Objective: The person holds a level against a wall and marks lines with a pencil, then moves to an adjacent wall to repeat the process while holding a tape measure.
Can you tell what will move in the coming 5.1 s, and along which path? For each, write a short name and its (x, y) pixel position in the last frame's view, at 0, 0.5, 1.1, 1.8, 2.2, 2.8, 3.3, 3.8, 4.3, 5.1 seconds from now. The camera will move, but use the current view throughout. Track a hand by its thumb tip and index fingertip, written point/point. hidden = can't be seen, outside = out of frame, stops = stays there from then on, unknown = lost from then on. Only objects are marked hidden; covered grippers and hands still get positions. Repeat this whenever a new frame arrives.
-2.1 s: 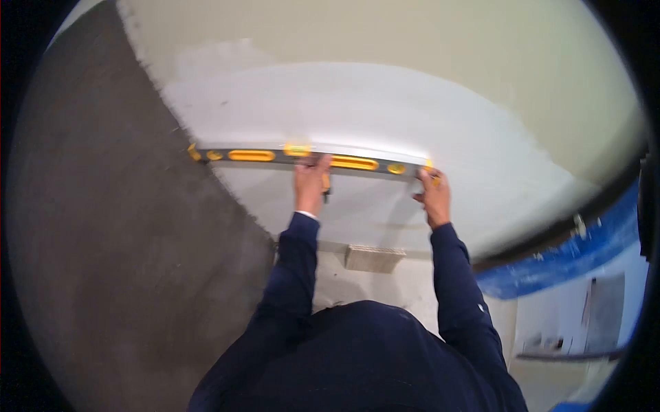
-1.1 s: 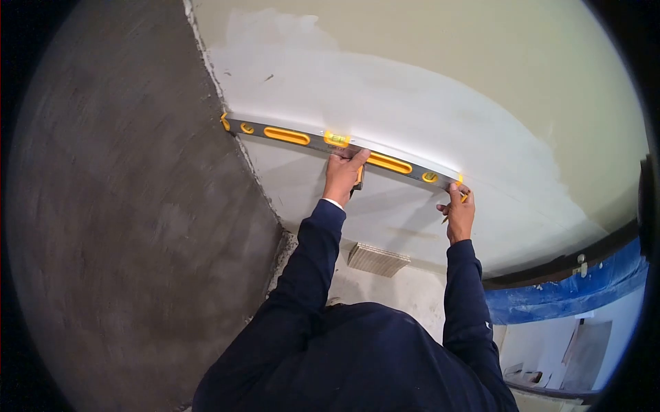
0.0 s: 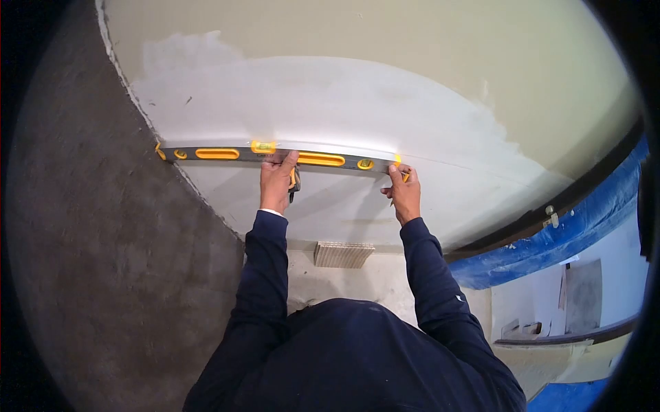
yellow pencil: (403, 182) (399, 185) (402, 181) (401, 183) (400, 185) (399, 183) (400, 183) (388, 211) (327, 161) (281, 151)
right hand: (392, 166)/(395, 170) (391, 164)/(393, 168) (392, 165)/(393, 169) (392, 165)/(393, 169) (391, 164)/(392, 169) (390, 164)/(392, 170) (390, 163)/(392, 169) (402, 192)/(388, 199) (339, 174)/(337, 165) (293, 163)/(292, 154)

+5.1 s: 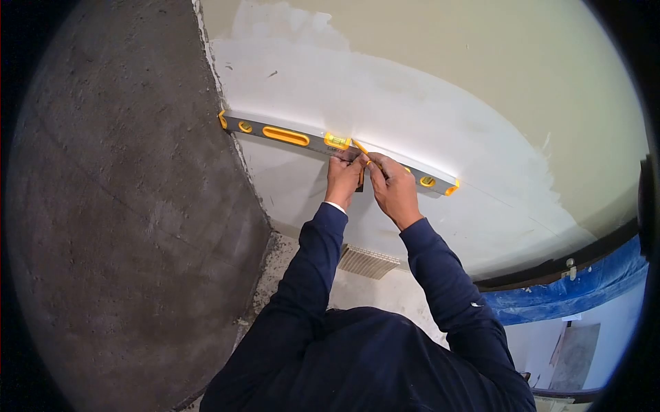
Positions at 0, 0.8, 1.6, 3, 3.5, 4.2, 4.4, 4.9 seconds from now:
grey and yellow spirit level: (336, 147) (336, 147) (335, 147) (333, 144) (312, 130) (314, 126) (335, 134) (339, 135)
yellow pencil: (363, 151) (471, 199) (415, 168) (317, 139) (219, 116) stops
left hand: (366, 155)/(362, 146) (369, 155)/(362, 145) (367, 154)/(362, 145) (366, 155)/(353, 145) (366, 166)/(358, 152) (366, 167)/(362, 155) (369, 168)/(364, 156) (371, 164)/(364, 152)
right hand: (373, 166)/(373, 157) (470, 214)/(473, 205) (427, 188)/(426, 177) (322, 160)/(314, 143) (236, 129)/(227, 120) (230, 127)/(224, 119) (232, 128)/(225, 117) (238, 130)/(228, 117)

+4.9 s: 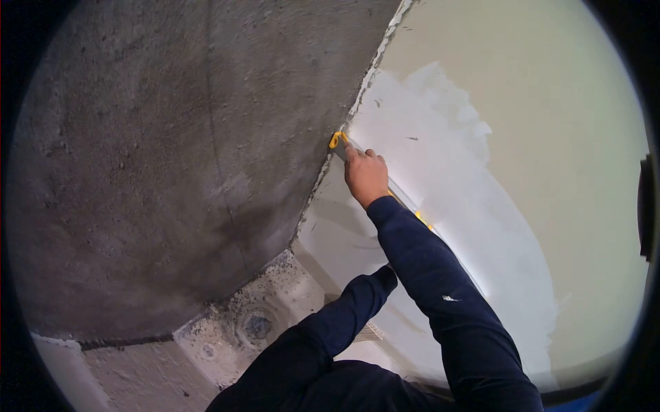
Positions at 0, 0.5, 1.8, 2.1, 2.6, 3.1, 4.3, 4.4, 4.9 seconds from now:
grey and yellow spirit level: (419, 216) (418, 227) outside (243, 400) (169, 341) (152, 297) (239, 191) stops
yellow pencil: (345, 140) (463, 262) outside outside outside (302, 289) (333, 186) stops
black and orange tape measure: hidden hidden outside (269, 405) (202, 351) (188, 307) (185, 267) stops
left hand: (431, 254)/(429, 241) (441, 238)/(438, 235) (288, 406)/(289, 406) (254, 392)/(259, 390) (177, 334)/(189, 331) (158, 285)/(173, 281) (153, 248)/(167, 236) stops
right hand: (351, 163)/(350, 146) (472, 287)/(471, 274) unknown

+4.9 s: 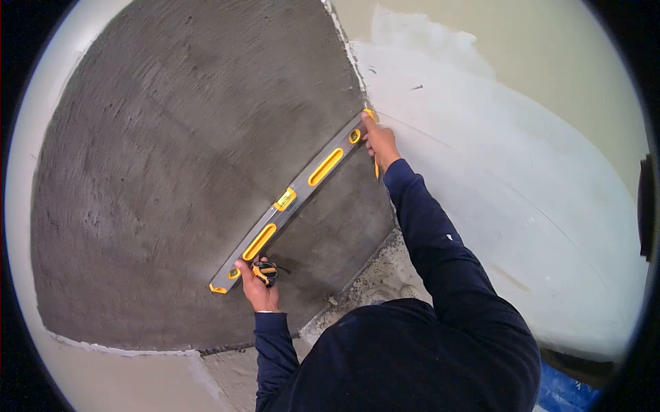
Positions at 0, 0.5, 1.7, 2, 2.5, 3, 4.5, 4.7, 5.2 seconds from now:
yellow pencil: (376, 166) (374, 165) (374, 163) (375, 163) (375, 162) (375, 196) (371, 117) (353, 141) (346, 140)
right hand: (365, 113)/(366, 137) (364, 112)/(366, 135) (364, 110)/(365, 133) (364, 111)/(365, 133) (363, 110)/(365, 132) (377, 159)/(368, 169) (366, 113)/(364, 118) (344, 133)/(347, 138) (343, 137)/(340, 141)

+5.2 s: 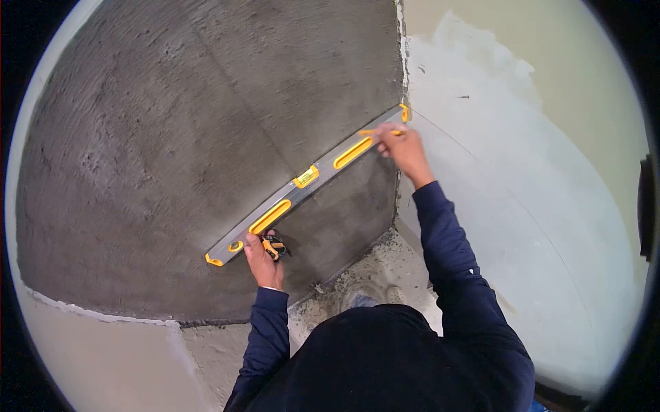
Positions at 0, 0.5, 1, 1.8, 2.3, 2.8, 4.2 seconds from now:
yellow pencil: (382, 133) (377, 130) (406, 120) (371, 138) (357, 149) (235, 251) (301, 191)
left hand: (249, 235)/(257, 230) (249, 235)/(257, 230) (249, 235)/(258, 228) (249, 234)/(257, 230) (249, 234)/(256, 231) (269, 237)/(262, 241) (248, 234)/(257, 230)
right hand: (380, 130)/(375, 133) (378, 129)/(377, 131) (400, 117)/(402, 116) (368, 137)/(366, 140) (354, 151)/(354, 151) (234, 258)/(234, 248) (306, 196)/(306, 190)

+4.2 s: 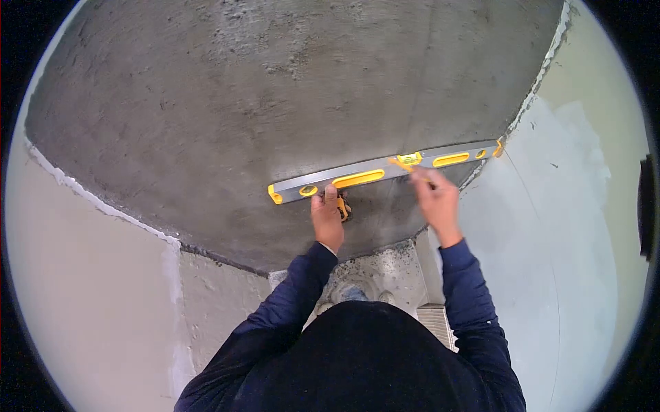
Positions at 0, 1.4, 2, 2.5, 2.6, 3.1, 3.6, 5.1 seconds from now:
grey and yellow spirit level: (408, 164) (410, 165) (316, 213) (262, 210) (261, 212) (261, 213) (257, 214) (254, 213)
yellow pencil: (409, 171) (469, 204) (400, 230) (359, 232) (356, 237) (358, 239) (357, 239) (352, 233)
black and orange tape measure: (343, 209) (344, 209) (268, 255) (227, 248) (226, 249) (225, 250) (225, 247) (217, 251)
left hand: (330, 186)/(336, 186) (328, 185)/(333, 184) (242, 241)/(254, 234) (202, 233)/(211, 232) (204, 233)/(212, 234) (204, 232)/(212, 233) (206, 231)/(209, 231) (193, 232)/(204, 235)
right hand: (414, 177)/(413, 172) (491, 171)/(481, 170) (404, 184)/(399, 189) (365, 179)/(356, 183) (366, 182)/(356, 186) (369, 184)/(357, 191) (374, 184)/(355, 192) (367, 183)/(353, 189)

